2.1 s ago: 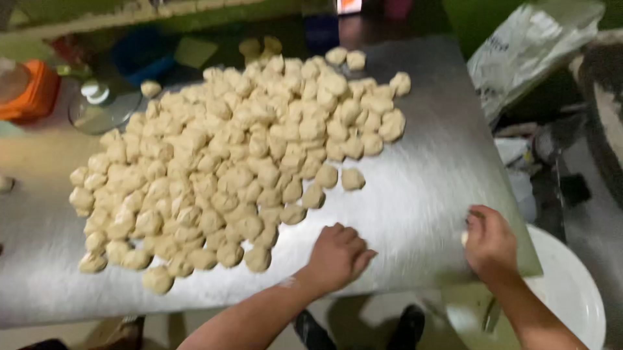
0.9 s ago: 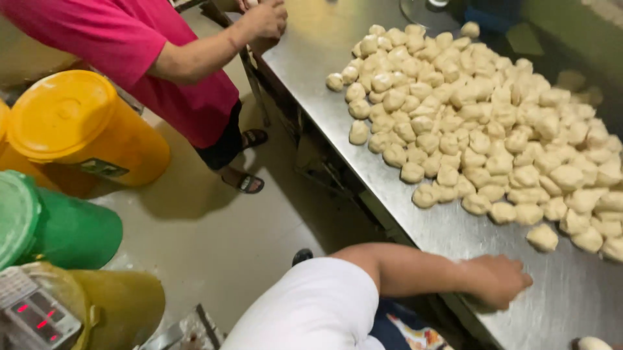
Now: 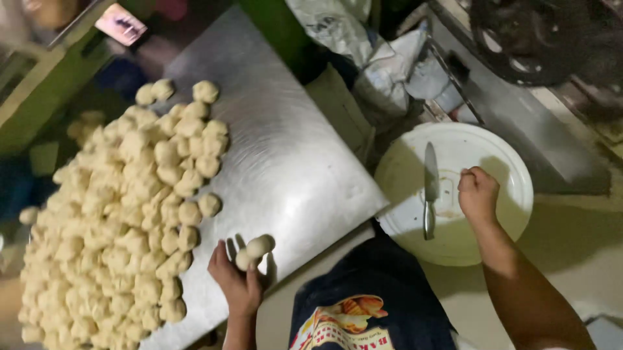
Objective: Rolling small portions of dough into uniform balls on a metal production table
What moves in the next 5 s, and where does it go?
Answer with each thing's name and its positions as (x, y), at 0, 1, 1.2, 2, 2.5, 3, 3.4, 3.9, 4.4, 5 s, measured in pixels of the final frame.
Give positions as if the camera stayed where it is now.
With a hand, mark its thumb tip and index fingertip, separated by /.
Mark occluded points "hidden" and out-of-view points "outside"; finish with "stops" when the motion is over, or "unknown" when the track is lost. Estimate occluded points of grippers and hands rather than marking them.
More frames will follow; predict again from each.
dough ball: (245, 259) (257, 244) (257, 244) (257, 244) (257, 244) (252, 246) (270, 230) (273, 52) (277, 45) (277, 45)
dough ball: hidden hidden hidden hidden hidden (48, 307) (78, 311) (216, 185) (197, 257) (222, 248)
dough ball: (204, 92) (204, 92) (204, 92) (204, 92) (204, 92) (204, 92) (204, 92) (204, 92) (281, 172) (346, 225)
left hand: (251, 264)/(222, 243) outside outside (74, 297)/(38, 303) (87, 297)/(54, 295) (111, 296)/(75, 293) (98, 294)/(59, 304) (250, 193)/(237, 173) (213, 238)/(212, 231) (250, 235)/(244, 233)

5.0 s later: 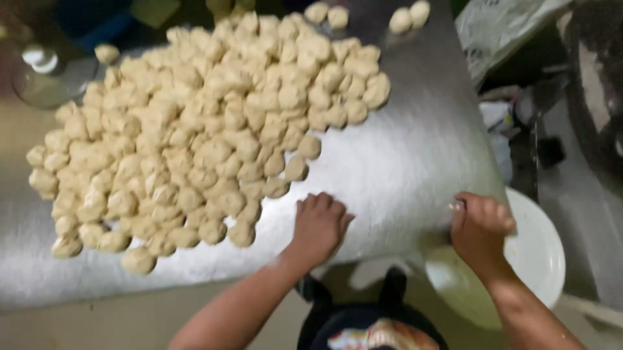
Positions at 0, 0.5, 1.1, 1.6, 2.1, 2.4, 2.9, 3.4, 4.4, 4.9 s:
dough ball: (323, 220) (335, 226) (357, 190) (372, 173) (368, 190) (364, 166) (370, 173) (399, 45) stops
dough ball: (473, 216) (491, 207) (448, 160) (449, 156) (449, 176) (449, 145) (427, 173) (417, 39) stops
dough ball: hidden hidden hidden hidden hidden hidden hidden (356, 34) (338, 210) (337, 236)
dough ball: (338, 17) (338, 17) (338, 17) (338, 17) (338, 17) (338, 17) (338, 17) (339, 16) (436, 176) (464, 213)
left hand: (357, 211)/(344, 210) (367, 216)/(350, 219) (392, 186)/(374, 188) (411, 170)/(387, 176) (395, 167)/(378, 174) (383, 169)/(378, 162) (366, 183)/(373, 161) (383, 43)/(369, 29) (368, 212)/(351, 208) (370, 217)/(352, 220)
right hand: (453, 196)/(456, 191) (459, 205)/(458, 185) (437, 151)/(437, 155) (431, 135)/(435, 132) (429, 152)/(432, 147) (427, 134)/(435, 128) (427, 186)/(422, 159) (425, 45)/(432, 18) (426, 156)/(433, 161) (445, 183)/(450, 181)

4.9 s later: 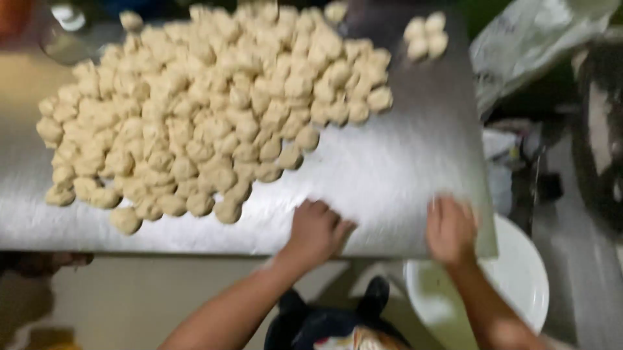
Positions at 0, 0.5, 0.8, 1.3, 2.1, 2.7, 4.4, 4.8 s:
dough ball: (321, 227) (307, 214) (349, 169) (345, 203) (330, 211) (409, 68) stops
dough ball: (451, 224) (477, 210) (437, 167) (445, 216) (425, 199) (428, 64) stops
dough ball: hidden hidden hidden hidden hidden (369, 50) (324, 214) (328, 183)
dough ball: hidden hidden hidden hidden hidden hidden (436, 204) (426, 175)
left hand: (356, 212)/(339, 214) (347, 195)/(336, 200) (389, 158)/(363, 168) (377, 178)/(358, 174) (327, 221)/(342, 195) (383, 53)/(378, 52) (359, 206)/(339, 215) (353, 163)/(335, 176)
right hand: (439, 192)/(444, 191) (445, 193)/(438, 185) (417, 147)/(422, 149) (445, 164)/(453, 161) (426, 214)/(422, 187) (401, 94)/(410, 78) (428, 188)/(429, 182) (407, 159)/(413, 157)

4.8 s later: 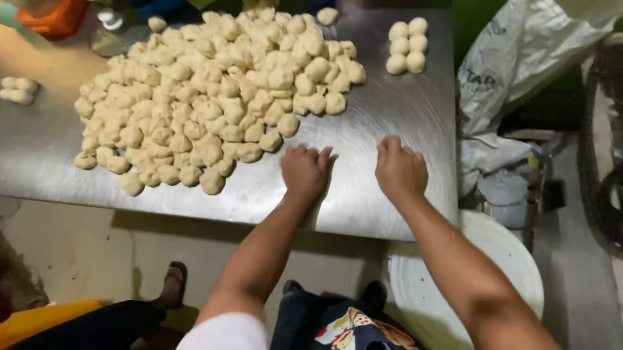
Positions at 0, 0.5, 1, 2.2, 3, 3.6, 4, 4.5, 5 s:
dough ball: (308, 167) (322, 170) (304, 180) (399, 79) (395, 83) stops
dough ball: (400, 165) (407, 180) (404, 194) (415, 76) stops
dough ball: hidden hidden hidden hidden (277, 162) (306, 177) (276, 202) (283, 198) (281, 184)
dough ball: hidden hidden hidden hidden (331, 122) (421, 167) (433, 219) (423, 207) (408, 193)
left hand: (330, 149)/(316, 161) (348, 169)/(334, 169) (330, 170)/(326, 168) (403, 87)/(398, 47) (277, 174)/(276, 155) (333, 179)/(323, 180) (304, 189)/(290, 200) (304, 183)/(295, 189) (307, 182)/(298, 182)
right hand: (381, 148)/(389, 147) (398, 155)/(406, 155) (415, 158)/(423, 155) (411, 88)/(419, 70) (338, 119)/(341, 112) (400, 149)/(414, 142) (412, 204)/(418, 201) (405, 192)/(409, 182) (394, 171)/(403, 167)

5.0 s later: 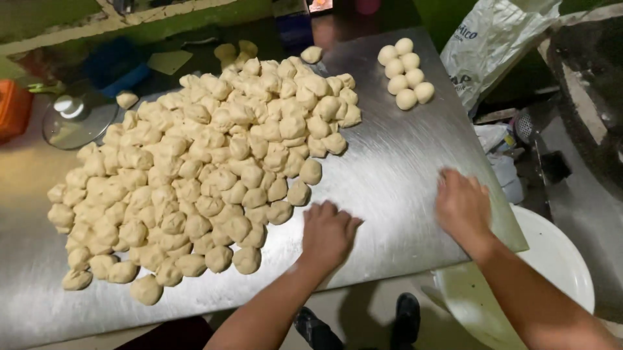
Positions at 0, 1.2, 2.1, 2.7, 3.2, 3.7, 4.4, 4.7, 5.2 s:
dough ball: (330, 230) (358, 231) (364, 188) (402, 146) hidden hidden (408, 116) stops
dough ball: (460, 201) (472, 217) (442, 167) (443, 144) (435, 126) (427, 109) stops
dough ball: hidden hidden hidden hidden (302, 83) (307, 202) (321, 271) (337, 221) (331, 223)
dough ball: hidden hidden hidden hidden hidden (375, 110) (467, 256) (430, 188) (432, 195)
left hand: (360, 221)/(346, 223) (386, 212)/(369, 222) (381, 187)/(378, 181) (405, 156)/(400, 133) (318, 89)/(312, 77) (319, 220)/(319, 197) (354, 268)/(339, 268) (371, 206)/(349, 214) (354, 200)/(338, 214)
right hand: (439, 183)/(443, 177) (440, 209)/(441, 196) (424, 154)/(432, 143) (443, 158)/(448, 133) (389, 85)/(387, 72) (390, 123)/(397, 108) (448, 241)/(445, 233) (406, 177)/(410, 163) (408, 188)/(406, 177)

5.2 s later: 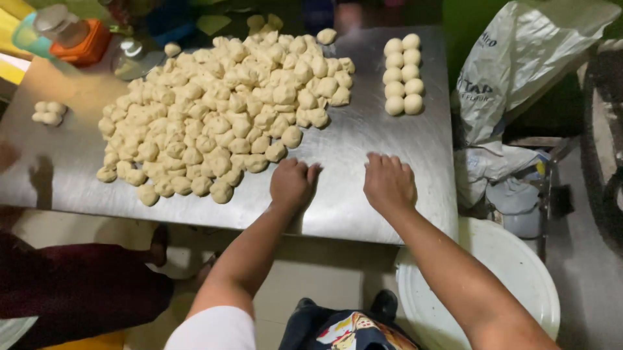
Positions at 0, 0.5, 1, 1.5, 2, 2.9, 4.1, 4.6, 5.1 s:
dough ball: (295, 180) (302, 180) (303, 183) (303, 182) (298, 180) (352, 48) (358, 53) stops
dough ball: (388, 179) (393, 183) (402, 182) (395, 181) (398, 179) (372, 48) stops
clump of dough pieces: hidden hidden hidden hidden hidden hidden (265, 214) (277, 211) (233, 200)
small dough piece: hidden hidden hidden hidden hidden hidden (384, 211) (296, 151) (312, 120)
left hand: (318, 166)/(305, 176) (329, 176)/(316, 182) (328, 183)/(318, 186) (322, 176)/(315, 180) (313, 180)/(306, 177) (354, 60)/(347, 43) (254, 201)/(256, 196) (267, 196)/(272, 188) (220, 205)/(220, 195)
right hand: (367, 167)/(371, 158) (375, 162)/(383, 163) (384, 162)/(393, 161) (370, 169)/(377, 167) (373, 167)/(383, 161) (370, 59)/(370, 38) (386, 213)/(398, 208) (297, 189)/(317, 156) (368, 224)/(362, 212)

